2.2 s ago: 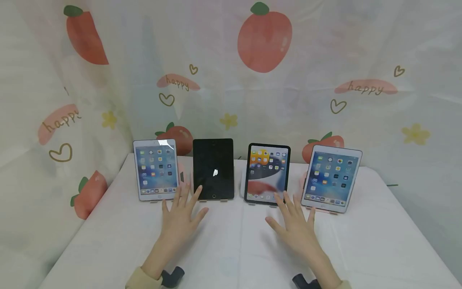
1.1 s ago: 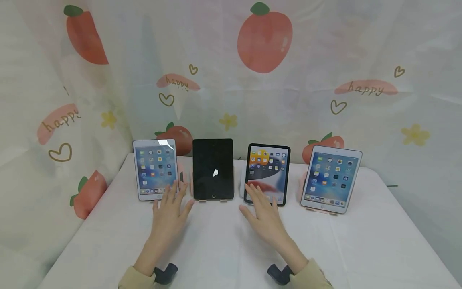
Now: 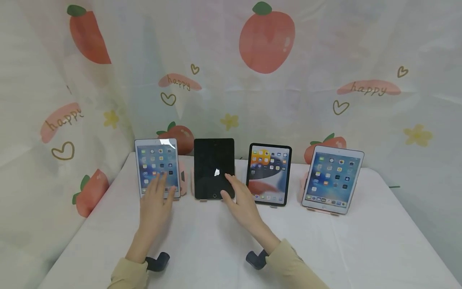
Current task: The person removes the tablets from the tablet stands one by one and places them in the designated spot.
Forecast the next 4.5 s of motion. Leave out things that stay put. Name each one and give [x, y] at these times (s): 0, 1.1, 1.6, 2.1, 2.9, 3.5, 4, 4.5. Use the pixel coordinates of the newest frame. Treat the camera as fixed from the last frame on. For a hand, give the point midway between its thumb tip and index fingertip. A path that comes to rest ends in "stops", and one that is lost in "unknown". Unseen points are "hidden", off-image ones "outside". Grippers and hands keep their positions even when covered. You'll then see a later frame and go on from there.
left hand: [179, 180] [160, 171] [153, 167] [146, 160] [143, 149] stops
right hand: [231, 182] [210, 171] [200, 163] [192, 156] [185, 148] stops

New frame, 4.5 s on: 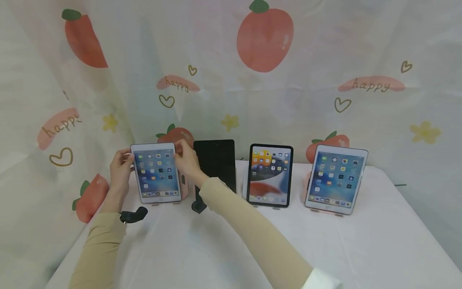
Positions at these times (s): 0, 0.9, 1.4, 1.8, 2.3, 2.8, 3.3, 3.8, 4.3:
white tablet: [156, 173] [155, 173] [154, 183] [153, 195] [152, 209] [152, 223] [150, 235] [148, 241] [144, 243]
left hand: [143, 151] [140, 151] [139, 157] [140, 167] [141, 177] [144, 190] [144, 201] [144, 207] [143, 210]
right hand: [183, 149] [183, 150] [183, 157] [184, 167] [185, 180] [186, 192] [186, 204] [184, 210] [183, 214]

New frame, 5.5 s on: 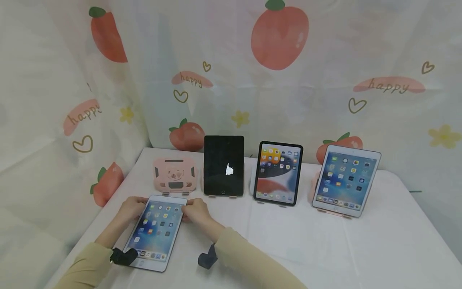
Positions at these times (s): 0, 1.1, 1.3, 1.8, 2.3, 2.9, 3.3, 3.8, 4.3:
left hand: [154, 203] [160, 203] [163, 200] [178, 192] [193, 182] [204, 172] [208, 163] [209, 156] [210, 148]
right hand: [192, 206] [205, 204] [211, 201] [223, 192] [238, 184] [252, 170] [255, 162] [253, 154] [252, 147]

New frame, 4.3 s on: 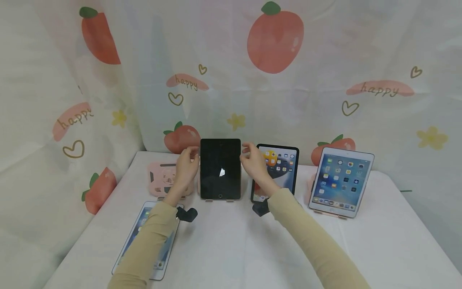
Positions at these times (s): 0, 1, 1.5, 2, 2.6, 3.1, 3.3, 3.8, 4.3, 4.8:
black tablet with dark screen: [220, 169] [221, 169] [221, 169] [220, 169] [221, 170] [220, 170] [219, 170] [218, 178] [215, 190] [215, 204]
left hand: [207, 152] [209, 148] [210, 149] [209, 149] [209, 150] [208, 151] [207, 152] [204, 158] [201, 169] [201, 178]
right hand: [249, 150] [248, 147] [248, 147] [249, 148] [249, 149] [249, 150] [248, 150] [248, 158] [247, 169] [247, 180]

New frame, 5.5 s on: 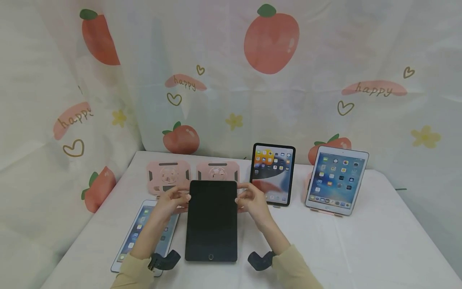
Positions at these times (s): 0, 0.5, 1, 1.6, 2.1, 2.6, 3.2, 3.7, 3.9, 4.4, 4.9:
black tablet with dark screen: [212, 220] [211, 230] [211, 233] [210, 235] [211, 236] stops
left hand: [198, 192] [199, 200] [200, 203] [201, 206] [201, 207] [200, 208] [200, 208] [208, 205] [213, 204] [225, 198] [236, 192]
right hand: [244, 193] [244, 202] [244, 207] [243, 209] [242, 211] [242, 212] [244, 211] [247, 210] [252, 208] [269, 203] [282, 198]

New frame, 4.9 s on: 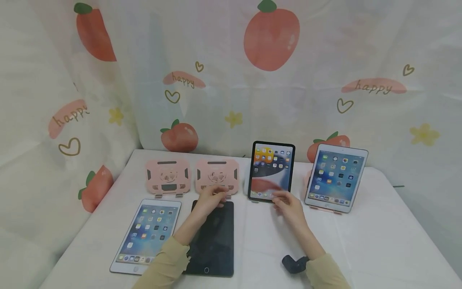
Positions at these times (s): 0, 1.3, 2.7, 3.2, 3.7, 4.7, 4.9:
left hand: [235, 191] [252, 172] [257, 155] [259, 150] stops
right hand: [282, 196] [301, 172] [302, 155] stops

